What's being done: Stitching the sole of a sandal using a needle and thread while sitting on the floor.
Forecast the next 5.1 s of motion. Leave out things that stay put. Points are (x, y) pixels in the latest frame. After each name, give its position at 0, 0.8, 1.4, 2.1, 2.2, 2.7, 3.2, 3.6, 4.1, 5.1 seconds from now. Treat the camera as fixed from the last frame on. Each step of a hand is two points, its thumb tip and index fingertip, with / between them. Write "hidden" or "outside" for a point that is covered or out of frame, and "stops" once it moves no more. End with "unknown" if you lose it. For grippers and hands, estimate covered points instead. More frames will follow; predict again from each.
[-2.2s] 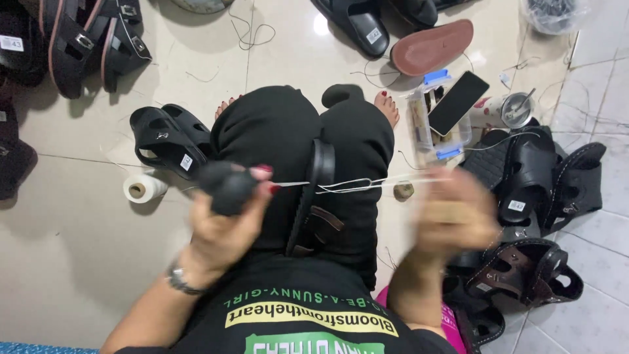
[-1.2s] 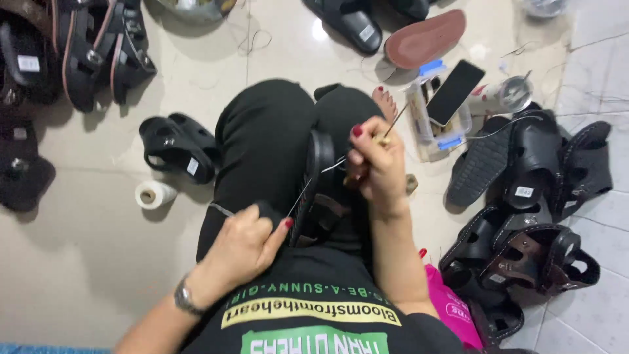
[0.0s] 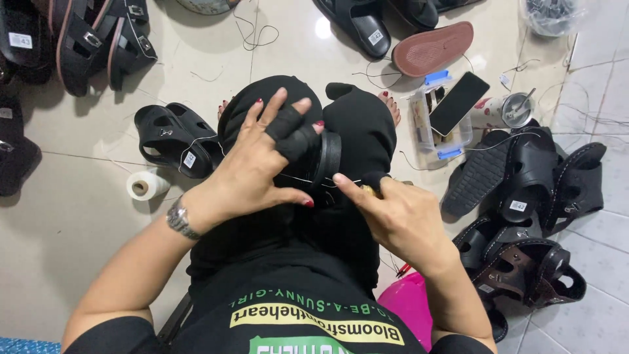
wooden-handled stitching awl: (366, 190) (345, 184) (396, 231) (372, 222) (360, 212) (497, 210) (398, 181) (408, 177) (367, 198) (341, 197)
white stitching thread: (313, 182) (304, 189) (331, 186) (333, 193) (338, 187) (324, 184) (329, 188) (324, 193) (323, 191) (307, 185)
left hand: (306, 206)/(318, 127) (292, 206)/(287, 191) (317, 187)/(296, 164) (330, 186)/(309, 170) (326, 198)/(302, 180) (192, 129)/(175, 117) (309, 190)/(277, 195) (173, 189)/(176, 194) (317, 201)/(327, 146) (315, 198)/(280, 208)
right hand: (361, 196)/(339, 173) (344, 190)/(346, 171) (404, 242)/(372, 207) (357, 217)/(350, 213) (360, 207)/(344, 195) (501, 190)/(512, 173) (385, 188)/(378, 190) (399, 184)/(403, 156) (359, 208)/(335, 183) (342, 208)/(327, 190)

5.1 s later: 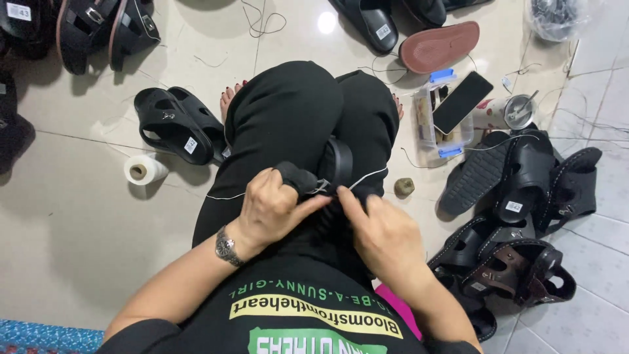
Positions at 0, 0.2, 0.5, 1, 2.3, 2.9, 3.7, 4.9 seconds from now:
brown-strapped sandal with black sole: (336, 170) (333, 174) (326, 190) (344, 194) (337, 180) (337, 180) (334, 181) (342, 186)
wooden-handled stitching awl: (356, 202) (406, 246) (374, 230) (381, 231) (384, 227) (412, 175) (362, 204) (402, 257)
white stitching thread: (320, 188) (334, 196) (334, 205) (343, 209) (334, 206) (335, 200) (330, 197) (338, 209)
left hand: (328, 201)/(292, 210) (311, 203)/(292, 168) (321, 211)/(324, 169) (324, 187)/(309, 204) (311, 227)/(277, 228) (264, 229)/(233, 234) (324, 207)/(335, 165) (330, 225)/(324, 182)
right hand: (356, 212)/(342, 194) (408, 257)/(383, 225) (344, 234)/(347, 218) (357, 252)/(361, 250) (360, 220)/(359, 217) (390, 177)/(393, 179) (362, 216)/(341, 191) (401, 263)/(386, 231)

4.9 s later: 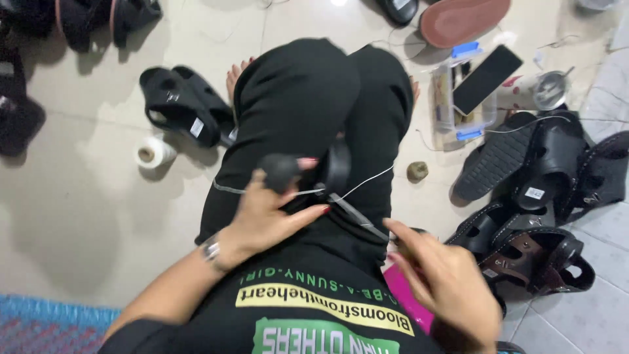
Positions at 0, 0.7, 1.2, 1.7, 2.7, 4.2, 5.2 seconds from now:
wooden-handled stitching awl: (403, 248) (369, 223) (479, 203) (408, 190) hidden (351, 194) (359, 234)
white stitching thread: (334, 197) (345, 201) (333, 189) (337, 196) (314, 189) (317, 185) (327, 211)
left hand: (325, 214)/(315, 168) (333, 208)/(321, 197) (207, 144)/(188, 130) (323, 204)/(289, 200) (27, 126)/(45, 120) (304, 203)/(309, 183) (323, 209)/(317, 197)
right hand: (402, 254)/(387, 220) (371, 215)/(359, 206) (477, 183)/(496, 161) (394, 200)/(385, 202) (448, 193)/(483, 165) (349, 200)/(343, 190) (338, 246)/(337, 244)

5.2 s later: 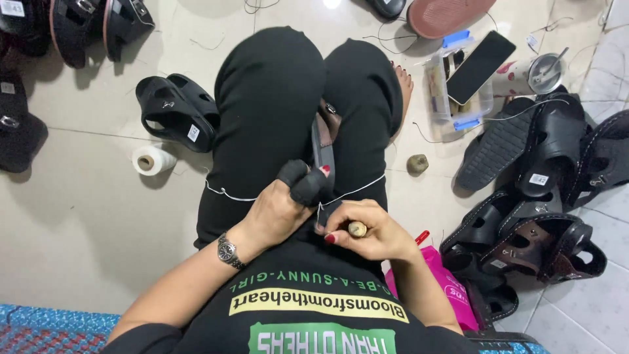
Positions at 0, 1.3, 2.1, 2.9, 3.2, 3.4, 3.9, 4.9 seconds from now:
brown-strapped sandal with black sole: (323, 157) (321, 160) (325, 152) (325, 152) (325, 152) (325, 152) (325, 152) (323, 142)
wooden-handled stitching awl: (356, 229) (383, 189) (361, 198) (342, 198) (337, 193) (336, 198) (340, 195) (370, 232)
white stitching thread: (322, 206) (319, 206) (324, 195) (316, 198) (313, 191) (304, 193) (313, 194) (322, 203)
left hand: (321, 205)/(314, 193) (301, 215)/(290, 216) (309, 212)/(312, 149) (281, 228)/(297, 217) (322, 215)/(303, 197) (301, 211)/(292, 183) (291, 222)/(306, 212) (306, 199)/(317, 181)
right hand: (334, 242)/(334, 240) (369, 198)/(364, 204) (356, 208)/(333, 187) (340, 203)/(339, 192) (337, 200)/(334, 193) (349, 203)/(330, 188) (340, 200)/(338, 189) (342, 259)/(346, 254)

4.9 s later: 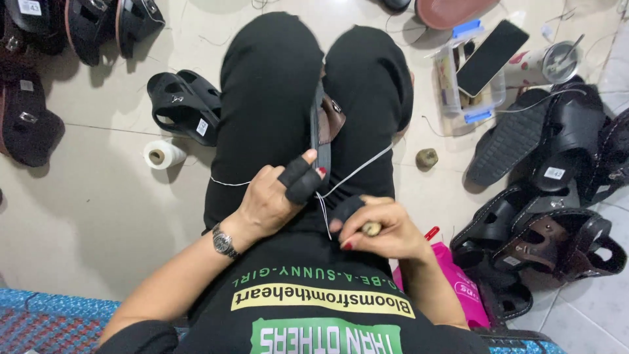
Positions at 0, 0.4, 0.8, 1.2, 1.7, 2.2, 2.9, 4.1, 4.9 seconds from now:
brown-strapped sandal with black sole: (323, 138) (320, 155) (326, 152) (321, 149) (321, 149) (321, 149) (319, 152) (318, 148) (327, 140)
wooden-handled stitching awl: (371, 228) (367, 218) (345, 215) (470, 197) (383, 175) (372, 202) (337, 192) (373, 214) (379, 209)
white stitching thread: (322, 200) (320, 204) (325, 196) (316, 195) (319, 197) (302, 204) (320, 190) (322, 195) (333, 189)
left hand: (306, 195)/(318, 177) (288, 212)/(268, 166) (306, 218)/(310, 178) (171, 156)/(160, 127) (291, 205)/(261, 214) (161, 153)/(129, 158) (312, 203)/(312, 153) (314, 206)/(308, 164) (318, 199)/(307, 190)
right hand: (343, 256)/(347, 251) (339, 219)/(349, 193) (349, 209)/(338, 187) (477, 176)/(489, 160) (365, 181)/(362, 183) (376, 202)/(361, 170) (342, 209)/(321, 181) (342, 219)/(340, 212) (354, 212)/(347, 200)

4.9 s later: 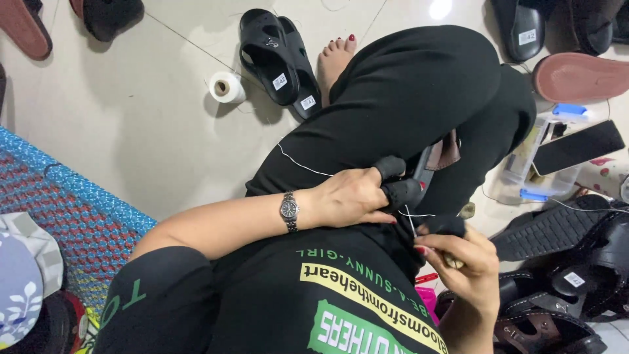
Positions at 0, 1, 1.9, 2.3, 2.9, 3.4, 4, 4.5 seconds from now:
brown-strapped sandal with black sole: (430, 167) (425, 177) (427, 167) (427, 167) (420, 139) (399, 129) (393, 124) (393, 122)
wooden-handled stitching awl: (452, 260) (451, 244) (436, 243) (471, 220) (424, 213) (424, 219) stops
white stitching thread: (408, 214) (411, 224) (439, 220) (429, 221) (361, 208) (406, 213) stops
left hand: (389, 217)/(381, 203) (391, 226)/(399, 194) (390, 228)/(361, 203) (363, 216)/(345, 195) (367, 213)/(366, 197) (229, 60)/(198, 46) (356, 206)/(401, 149) (355, 203)/(401, 147)
right hand: (421, 248)/(423, 235) (443, 263)/(434, 253) (414, 241)/(445, 200) (457, 208)/(444, 212) (398, 189)/(419, 204) (499, 269)/(525, 254) (412, 235)/(411, 204) (413, 232)/(413, 200)

